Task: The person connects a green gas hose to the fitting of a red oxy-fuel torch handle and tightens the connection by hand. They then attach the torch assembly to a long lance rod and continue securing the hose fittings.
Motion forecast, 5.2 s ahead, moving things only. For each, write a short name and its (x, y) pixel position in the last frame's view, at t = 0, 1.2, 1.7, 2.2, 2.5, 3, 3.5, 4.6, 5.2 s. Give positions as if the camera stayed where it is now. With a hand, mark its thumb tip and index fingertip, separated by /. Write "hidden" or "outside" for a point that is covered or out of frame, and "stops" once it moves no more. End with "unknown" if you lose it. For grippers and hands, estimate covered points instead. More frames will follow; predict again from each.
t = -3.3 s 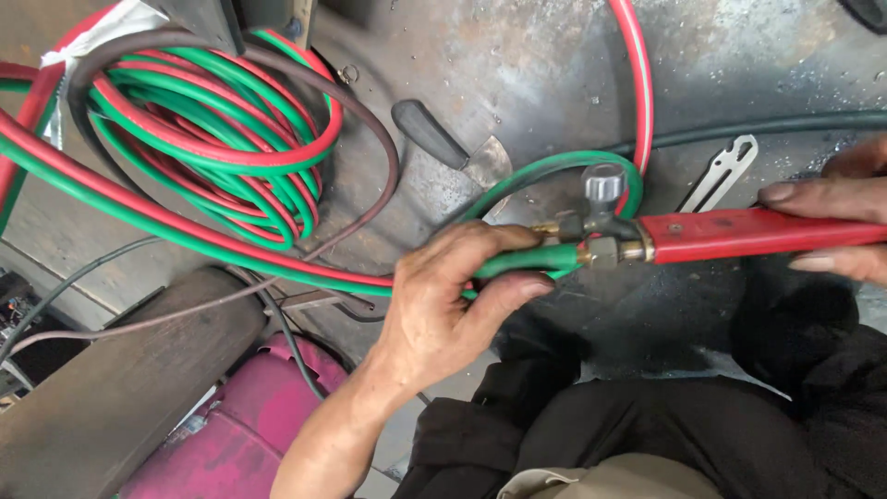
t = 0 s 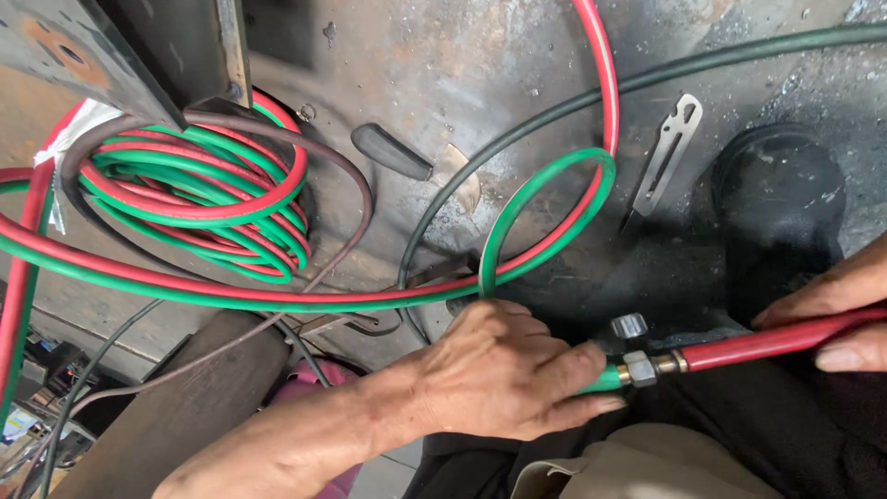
red-handled oxy-fuel torch: hidden (713, 258) (747, 317) (736, 297) (772, 237) (681, 186) (590, 176) (353, 432) (364, 450)
green gas hose: (554, 363) (526, 313) (563, 336) (557, 348) (578, 258) (491, 107) (419, 109) (419, 351) (501, 344)
left hand: (602, 403)/(577, 364) (567, 333)/(546, 310) (563, 365)/(574, 302) (579, 373)/(557, 332) (565, 298)/(545, 258) (552, 185)/(581, 151) (550, 164)/(554, 123) (389, 460)/(399, 416) (431, 445)/(400, 421)

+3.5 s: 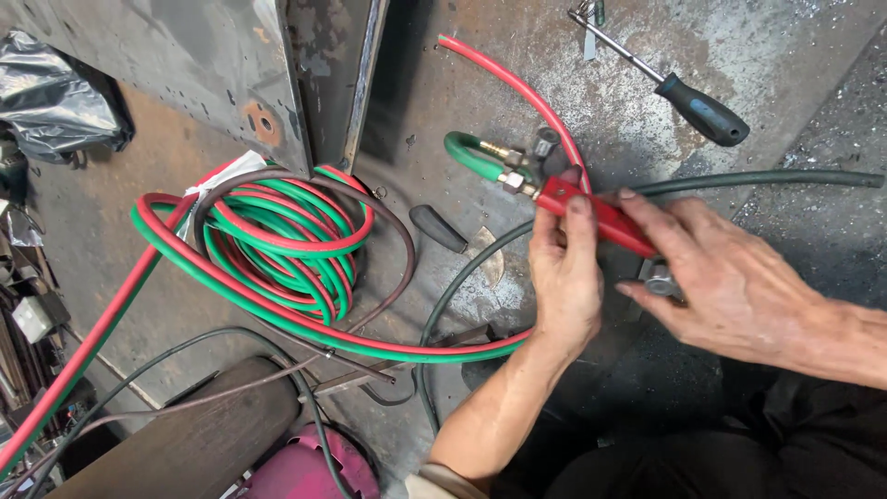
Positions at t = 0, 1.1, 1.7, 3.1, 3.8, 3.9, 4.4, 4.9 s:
red-handled oxy-fuel torch: (603, 219) (377, 407) (380, 441) (393, 439) (408, 393) (411, 388) (400, 371) (404, 386)
green gas hose: (468, 155) (444, 339) (515, 357) (514, 400) (523, 342) (527, 342) (532, 360) (562, 405)
left hand: (568, 204)/(575, 176) (406, 427)/(418, 405) (442, 435)/(417, 417) (453, 443)/(431, 430) (471, 383)/(435, 382) (467, 373)/(436, 375) (442, 365)/(427, 361) (449, 386)/(430, 385)
right hand: (627, 292)/(629, 197) (483, 346)/(425, 325) (515, 381)/(526, 361) (530, 414)/(509, 386) (525, 335)/(547, 356) (530, 332)/(549, 356) (528, 343)/(548, 380) (574, 426)/(581, 419)

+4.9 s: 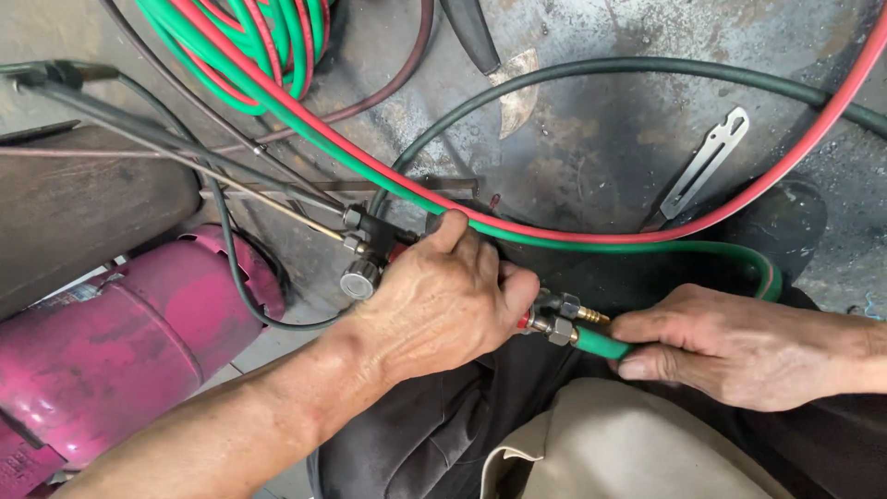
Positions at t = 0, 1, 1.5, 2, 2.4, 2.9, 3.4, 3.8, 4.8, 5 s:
red-handled oxy-fuel torch: (437, 274) (429, 267) (455, 283) (457, 276) (453, 301) (473, 285) (459, 269) (464, 291) (463, 255) (463, 255)
green gas hose: (610, 347) (616, 332) (613, 284) (607, 259) (621, 282) (641, 275) (607, 254) (626, 264) (621, 257) (632, 256)
left hand: (501, 293)/(481, 284) (510, 294)/(496, 281) (535, 300)/(503, 283) (563, 299)/(503, 296) (568, 324)/(497, 328) (579, 306)/(527, 287) (550, 291)/(525, 287) (564, 305)/(520, 297) (548, 269)/(511, 257) (551, 278)/(510, 260)
right hand: (631, 374)/(621, 365) (624, 332)/(624, 330) (608, 321)/(603, 285) (630, 281)/(611, 241) (644, 306)/(623, 260) (617, 305)/(635, 277) (648, 273)/(618, 225) (643, 281)/(641, 251) (626, 248)/(641, 278) (621, 275)/(639, 262)

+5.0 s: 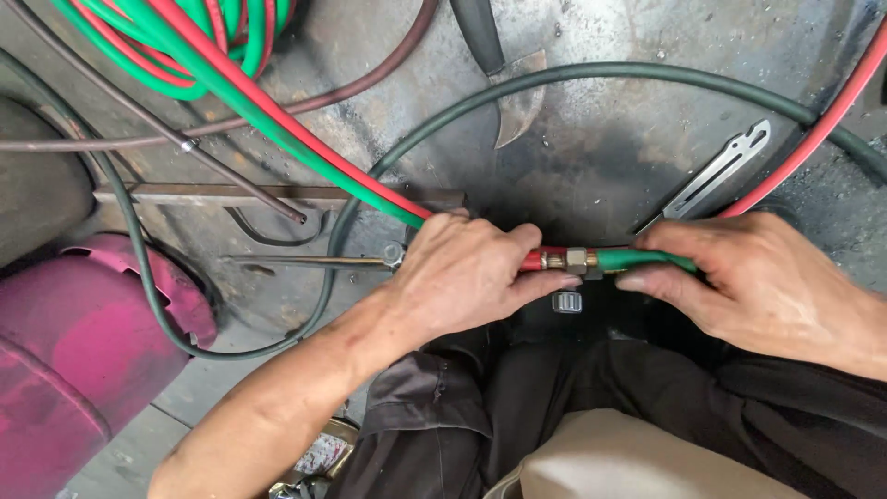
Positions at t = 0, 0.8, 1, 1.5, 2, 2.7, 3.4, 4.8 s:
red-handled oxy-fuel torch: (464, 259) (474, 306) (475, 300) (462, 276) (460, 268) (436, 210) (384, 173) (90, 354)
green gas hose: (638, 259) (644, 283) (635, 284) (618, 276) (632, 260) (628, 242) (592, 247) (504, 374)
red gas hose: (845, 100) (845, 100) (845, 100) (845, 100) (845, 100) (845, 100) (845, 100) outside
left hand: (565, 283)/(515, 263) (587, 327)/(522, 318) (584, 314)/(518, 304) (564, 292)/(512, 278) (560, 279)/(518, 265) (523, 247)/(495, 185) (486, 215)/(487, 126) outside/(106, 340)
right hand: (629, 278)/(641, 265) (654, 311)/(647, 275) (641, 300)/(640, 274) (624, 271)/(644, 295) (645, 258)/(656, 281) (644, 282)/(629, 235) (618, 274)/(590, 233) outside

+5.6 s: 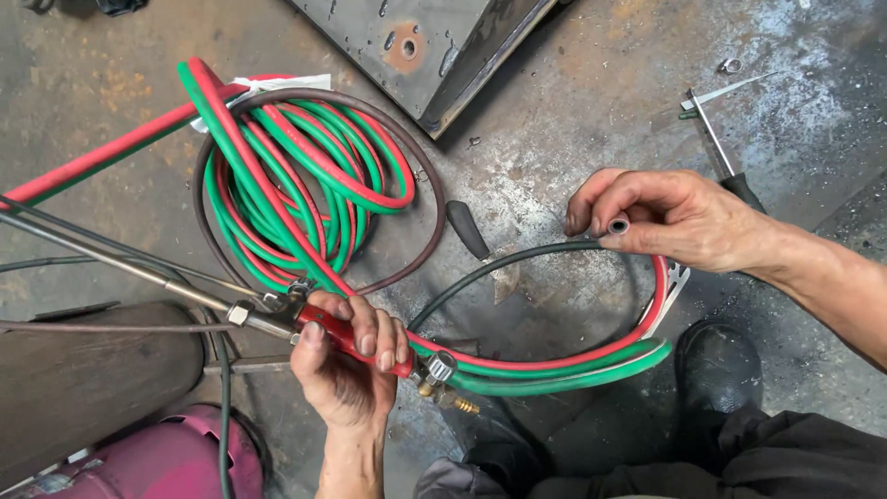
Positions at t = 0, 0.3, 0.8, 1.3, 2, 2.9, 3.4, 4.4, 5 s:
red-handled oxy-fuel torch: (333, 330) (358, 309) (336, 297) (343, 287) (357, 294) (383, 255) (394, 245) (424, 236) (443, 226)
green gas hose: (513, 387) (508, 372) (509, 325) (502, 328) (519, 308) (535, 292) (530, 260) (538, 226) (541, 210)
red gas hose: (651, 249) (616, 243) (565, 280) (565, 294) (571, 275) (612, 272) (600, 245) (603, 207) (597, 175)
left hand: (307, 329)/(341, 316) (366, 310)/(364, 284) (365, 284)/(334, 265) (364, 277)/(335, 257) (378, 282)/(399, 268) (385, 247)/(395, 244) (398, 241)/(408, 240) (445, 261)/(453, 263) (439, 219)/(442, 223)
right hand: (615, 244)/(605, 236) (597, 259)/(577, 248) (552, 300)/(529, 278) (549, 316)/(540, 289) (557, 294)/(559, 269) (607, 285)/(593, 263) (610, 255)/(587, 232) (595, 222)/(588, 196) (553, 228)/(550, 175)

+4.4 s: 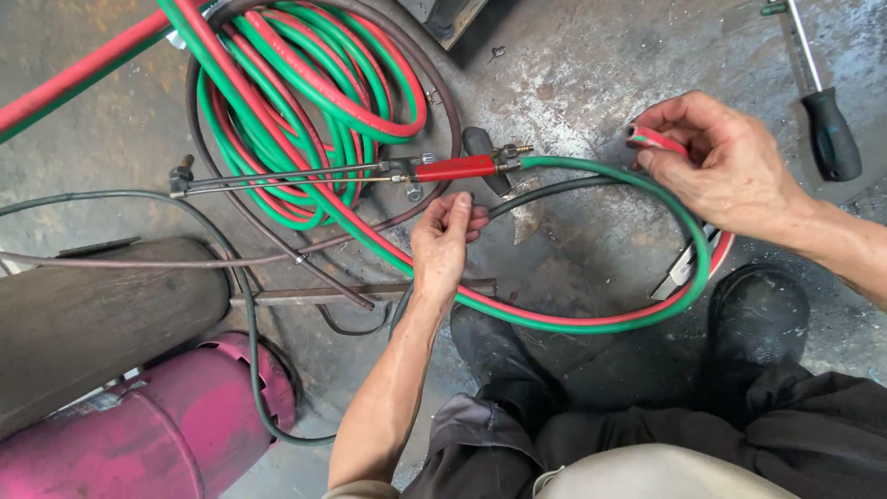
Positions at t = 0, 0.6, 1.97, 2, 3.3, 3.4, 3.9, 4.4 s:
red-handled oxy-fuel torch: (443, 169) (466, 158) (203, 415) (206, 411) (265, 273) (269, 292) (226, 392) (329, 327)
green gas hose: (575, 164) (580, 145) (570, 308) (571, 310) (519, 262) (526, 272) (542, 262) (536, 263)
red gas hose: (663, 143) (658, 100) (536, 113) stops
left hand: (466, 199)/(474, 201) (461, 150)/(464, 156) (176, 479)/(125, 460) (182, 469)/(133, 448) (248, 234)/(268, 176) (241, 261)/(252, 200) (232, 440)/(302, 360) (308, 408)/(401, 362)
right hand: (648, 161)/(642, 129) (593, 166)/(597, 101) (532, 355)/(506, 351) (530, 357)/(505, 354) (523, 276)/(518, 250) (530, 271)/(522, 251) (537, 323)/(525, 342) (496, 367)/(485, 384)

